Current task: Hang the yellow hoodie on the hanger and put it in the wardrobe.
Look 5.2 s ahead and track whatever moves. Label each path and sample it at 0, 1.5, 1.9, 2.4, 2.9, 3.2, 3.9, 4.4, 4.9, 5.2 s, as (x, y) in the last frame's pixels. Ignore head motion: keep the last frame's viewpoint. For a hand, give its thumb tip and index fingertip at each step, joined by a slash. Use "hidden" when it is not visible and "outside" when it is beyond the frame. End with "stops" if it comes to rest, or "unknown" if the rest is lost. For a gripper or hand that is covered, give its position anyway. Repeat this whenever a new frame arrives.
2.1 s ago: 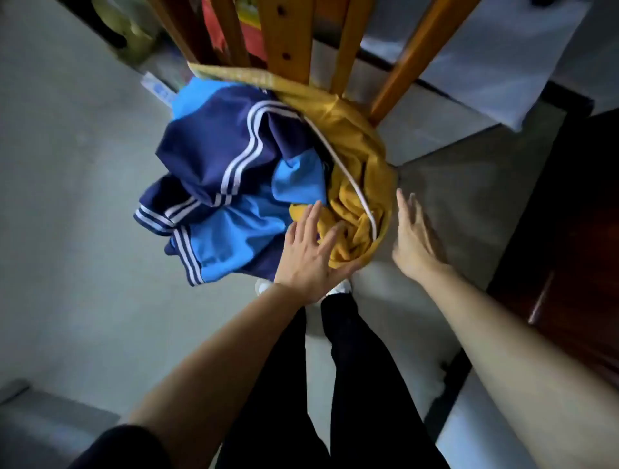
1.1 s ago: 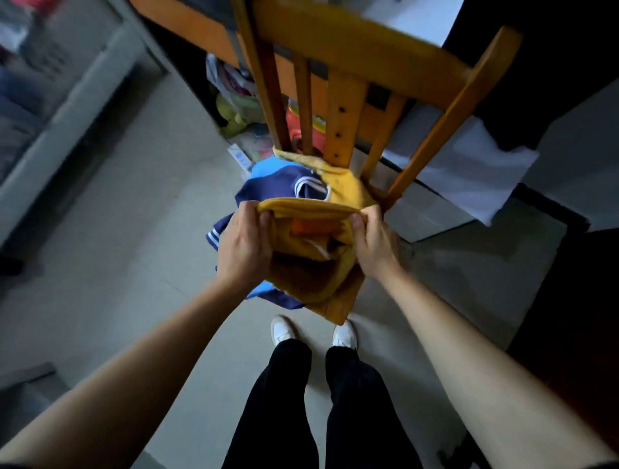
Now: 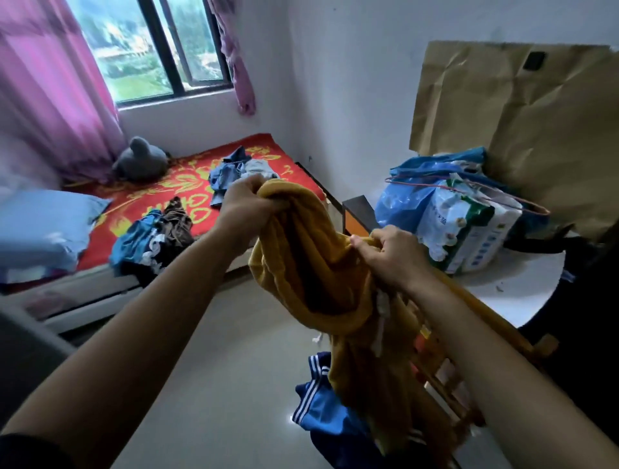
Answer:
yellow hoodie: (353, 314) outside outside outside outside outside outside outside outside outside
left hand: (288, 199)/(283, 194) outside outside outside outside outside outside outside outside outside
right hand: (353, 236)/(371, 254) outside outside outside outside outside outside outside outside outside

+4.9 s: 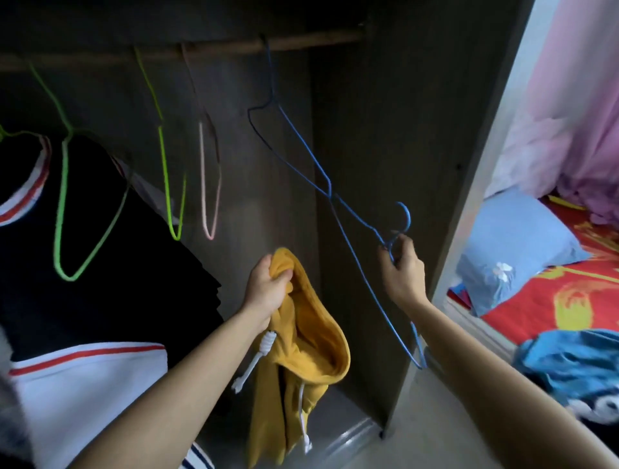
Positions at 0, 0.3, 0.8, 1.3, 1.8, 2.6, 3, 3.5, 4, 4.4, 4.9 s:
yellow hoodie: (292, 358) (305, 371) (331, 381) (320, 384) (312, 395) (352, 350) (357, 353) (322, 355) (313, 350) (326, 348) (345, 337)
blue wire hanger: (379, 271) (415, 354) (398, 379) (388, 379) (406, 378) (395, 352) (405, 326) (395, 307) (368, 288) (368, 272) (378, 249)
left hand: (288, 267)/(280, 257) (292, 282)/(292, 277) (322, 288)/(325, 277) (317, 285)/(320, 272) (301, 290)/(305, 277) (348, 298)/(346, 282) (360, 283)/(351, 235) (359, 270)/(364, 260) (374, 268)/(369, 238) (367, 249)/(366, 248) (370, 220)/(370, 217)
right hand: (381, 250)/(389, 237) (402, 311)/(404, 333) (393, 346)/(383, 353) (380, 345)/(373, 356) (411, 337)/(397, 349) (398, 288)/(384, 306) (409, 276)/(401, 303) (419, 267)/(416, 281) (415, 278)/(417, 295) (420, 276)/(426, 258) (372, 333)/(387, 332)

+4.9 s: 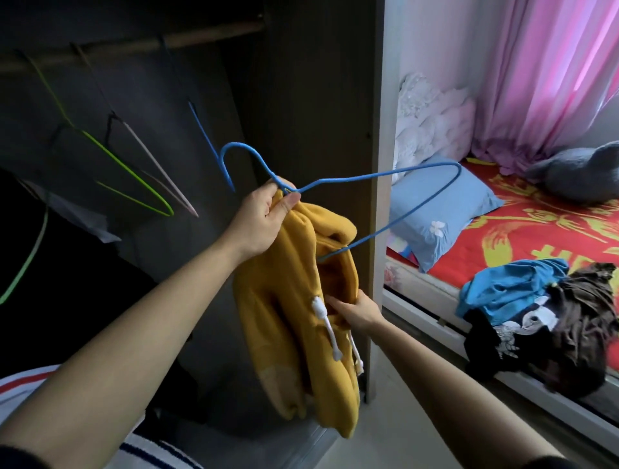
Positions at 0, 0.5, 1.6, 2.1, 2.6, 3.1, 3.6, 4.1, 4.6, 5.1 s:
yellow hoodie: (298, 305) (309, 335) (377, 350) (365, 345) (349, 339) (274, 373) (242, 350) (290, 345) (305, 339) (285, 335)
blue wire hanger: (309, 218) (283, 249) (337, 287) (335, 288) (324, 283) (347, 284) (309, 289) (329, 326) (341, 283) (352, 317)
left hand: (294, 191)/(296, 190) (262, 241)/(258, 248) (309, 281)/(314, 296) (324, 294)/(314, 286) (270, 314)/(270, 323) (269, 266)/(270, 277) (229, 255)/(226, 262) (266, 272)/(270, 245) (270, 313)/(272, 307) (251, 275)/(261, 273)
right hand: (325, 298)/(340, 296) (382, 265)/(378, 270) (406, 220)/(428, 203) (428, 208)/(414, 223) (421, 222)/(413, 233) (363, 276)/(391, 263) (293, 285)/(330, 233) (305, 305)/(310, 282) (325, 245)/(329, 258) (328, 283)/(335, 262)

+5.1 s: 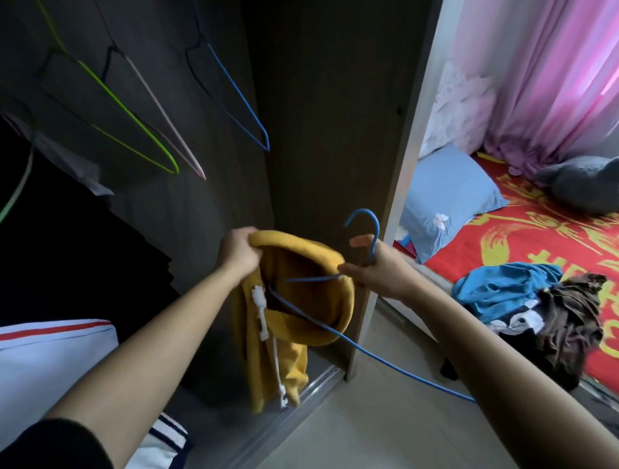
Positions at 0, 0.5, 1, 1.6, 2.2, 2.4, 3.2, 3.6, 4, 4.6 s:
yellow hoodie: (285, 314) (270, 311) (299, 297) (309, 289) (296, 307) (292, 316) (286, 298) (285, 319) (289, 314) (289, 322)
blue wire hanger: (358, 305) (340, 296) (338, 295) (390, 283) (370, 272) (344, 261) (308, 224) (263, 236) (270, 238) (288, 257)
left hand: (254, 249)/(265, 247) (253, 210)/(265, 205) (282, 211)/(293, 205) (275, 225)/(282, 212) (325, 252)/(311, 207) (300, 243)/(307, 224) (292, 211)/(285, 213) (245, 245)/(239, 249) (255, 256)/(245, 251) (275, 269)/(264, 272)
right hand: (337, 266)/(346, 245) (317, 247)/(332, 247) (312, 263)/(325, 248) (360, 222)/(360, 233) (338, 224)/(336, 210) (339, 246)/(353, 219) (336, 301)/(342, 303) (381, 276)/(374, 272) (394, 249)/(393, 258) (389, 267)/(392, 272)

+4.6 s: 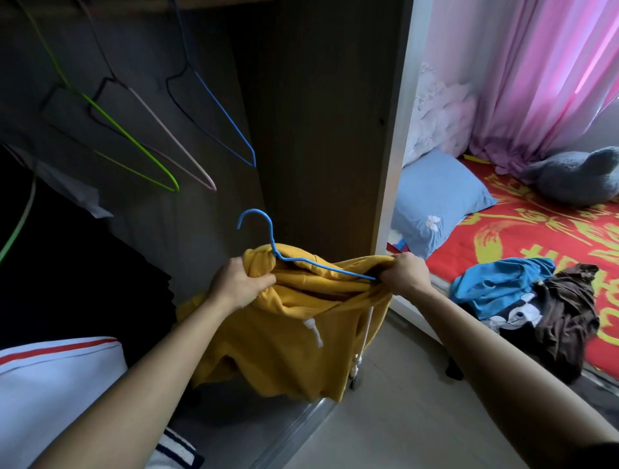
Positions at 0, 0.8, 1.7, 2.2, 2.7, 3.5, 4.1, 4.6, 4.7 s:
yellow hoodie: (290, 327) (300, 325) (306, 309) (339, 304) (341, 305) (314, 187) (293, 162) (288, 180) (288, 180)
blue wire hanger: (285, 263) (287, 249) (312, 207) (311, 202) (318, 193) (278, 29) (272, 45) (256, 24) (256, 24)
blue wire hanger: (209, 114) (209, 114) (209, 114) (209, 114) (209, 114) (221, 127) (225, 131) (217, 126) (217, 126)
left hand: (274, 276)/(263, 279) (279, 261)/(268, 258) (247, 193)/(241, 219) (260, 235)/(258, 225) (278, 194)/(279, 181) (227, 68)/(217, 18) (228, 67)/outside (206, 35)/(192, 1) (202, 54)/(187, 16)
right hand: (384, 267)/(387, 272) (347, 224)/(359, 224) (330, 206)/(329, 210) (327, 203)/(329, 212) (329, 196)/(338, 214) (290, 45)/(280, 57) (283, 68)/(284, 75) (254, 40)/(266, 15) (246, 51)/(258, 18)

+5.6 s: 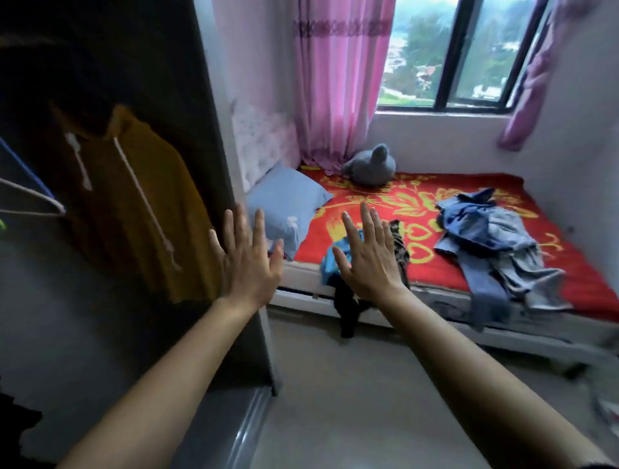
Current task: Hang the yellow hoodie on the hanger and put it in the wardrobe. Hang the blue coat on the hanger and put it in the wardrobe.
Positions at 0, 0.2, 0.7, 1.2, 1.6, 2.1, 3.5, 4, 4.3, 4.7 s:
blue coat with white stripes: hidden hidden outside outside outside outside outside (595, 456) (450, 456) (256, 395)
left hand: (280, 239)/(259, 211) (442, 280)/(419, 243) outside outside outside outside (561, 393)/(556, 362) (428, 305)/(423, 298) (347, 346)/(314, 345) (152, 285)/(137, 327)
right hand: (337, 250)/(347, 216) (505, 310)/(528, 272) outside unknown

